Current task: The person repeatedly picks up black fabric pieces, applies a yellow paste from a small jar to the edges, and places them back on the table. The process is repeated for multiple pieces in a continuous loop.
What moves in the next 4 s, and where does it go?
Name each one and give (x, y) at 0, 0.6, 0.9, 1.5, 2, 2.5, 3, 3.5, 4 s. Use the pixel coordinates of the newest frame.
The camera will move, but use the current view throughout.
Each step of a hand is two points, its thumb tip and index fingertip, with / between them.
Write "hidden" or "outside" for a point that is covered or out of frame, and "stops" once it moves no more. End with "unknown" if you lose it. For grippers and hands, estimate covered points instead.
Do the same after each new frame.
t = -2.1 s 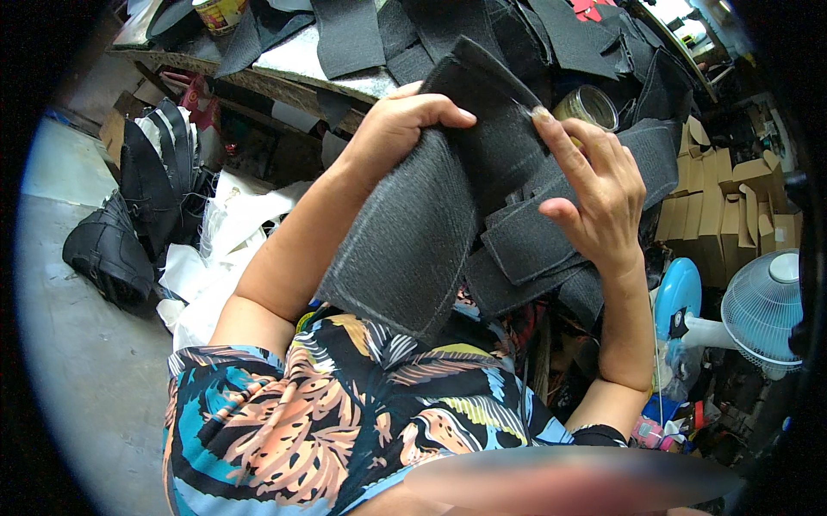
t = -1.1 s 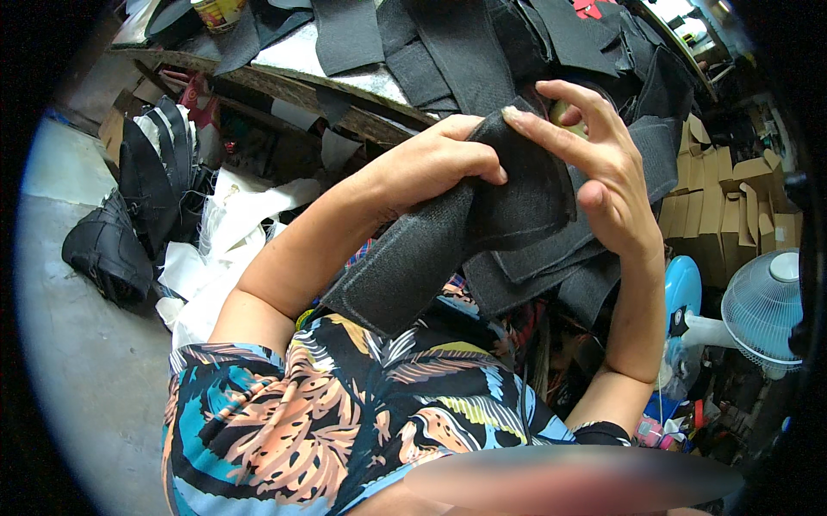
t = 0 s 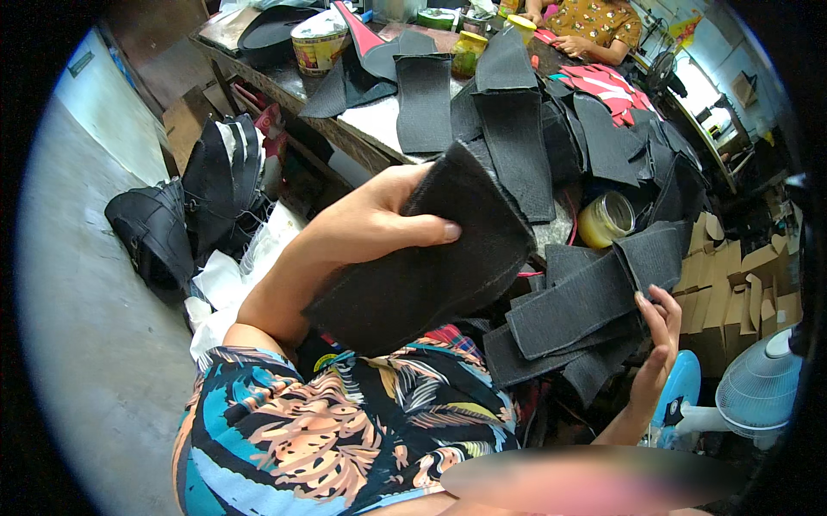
black fabric piece: (424, 255) (398, 42) (388, 80) stops
blue jar lid: hidden hidden hidden (597, 187) (600, 177) (631, 214) (617, 199) stops
left hand: (458, 238)/(478, 199) outside (375, 40)/(339, 4) (578, 188)/(600, 177) (591, 175)/(612, 156) (611, 218)/(646, 210) (596, 231)/(633, 210) (605, 225)/(630, 182) (599, 223)/(616, 167)
right hand: (670, 352)/(639, 298) (671, 381)/(656, 332) (661, 393)/(652, 347) (647, 410)/(647, 369) (632, 421)/(633, 383) (654, 398)/(655, 351) (661, 191)/(682, 171) (646, 206)/(677, 176) (602, 205)/(633, 182)

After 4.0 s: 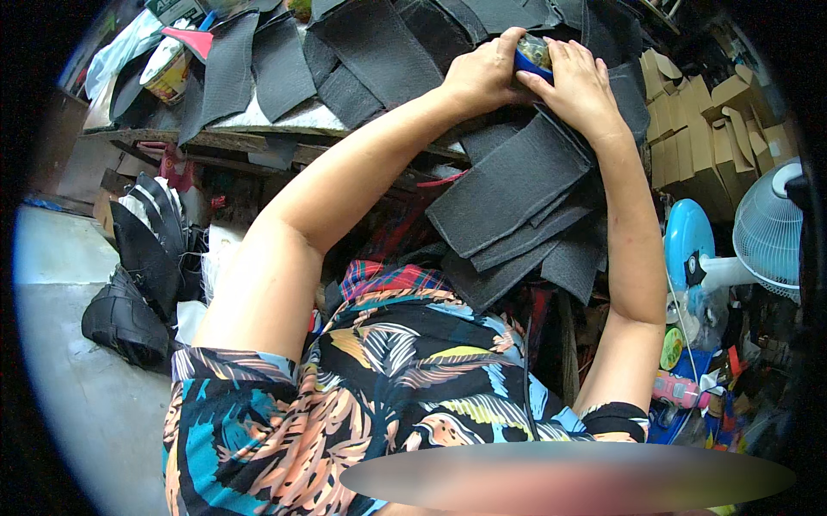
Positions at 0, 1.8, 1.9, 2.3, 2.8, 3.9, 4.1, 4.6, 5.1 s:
blue jar lid: (534, 57) (544, 61) stops
small jar of yellow paste: (526, 81) (532, 91) (532, 93) (527, 90) (532, 95) stops
left hand: (528, 93)/(520, 29) (539, 91)/(519, 31) (542, 85)/(518, 27) (524, 47)/(513, 27) (527, 48)/(518, 24) (545, 105)/(525, 35) (547, 104)/(527, 35) (545, 102)/(523, 35) (544, 98)/(524, 33)
right hand: (523, 74)/(549, 38) (572, 43)/(556, 20) (568, 42)/(555, 18) (544, 42)/(550, 17) (539, 43)/(533, 22) (553, 40)/(539, 24) (556, 59)/(541, 37) (534, 63)/(553, 40) (530, 99)/(554, 57)

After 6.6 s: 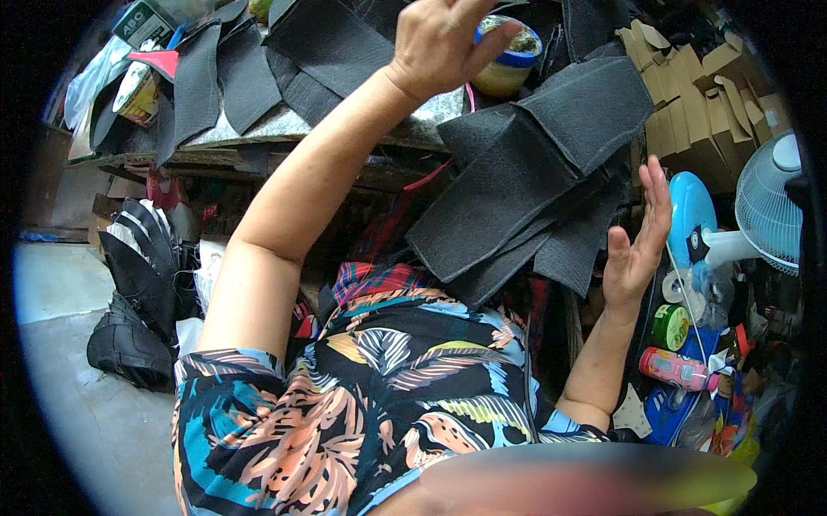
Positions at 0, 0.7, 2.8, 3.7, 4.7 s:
left hand: (509, 22)/outside (544, 131)/(548, 109) unknown
right hand: (608, 231)/(656, 169) (623, 249)/(684, 218) (619, 249)/(673, 221) (657, 237)/(624, 153) (529, 6)/outside

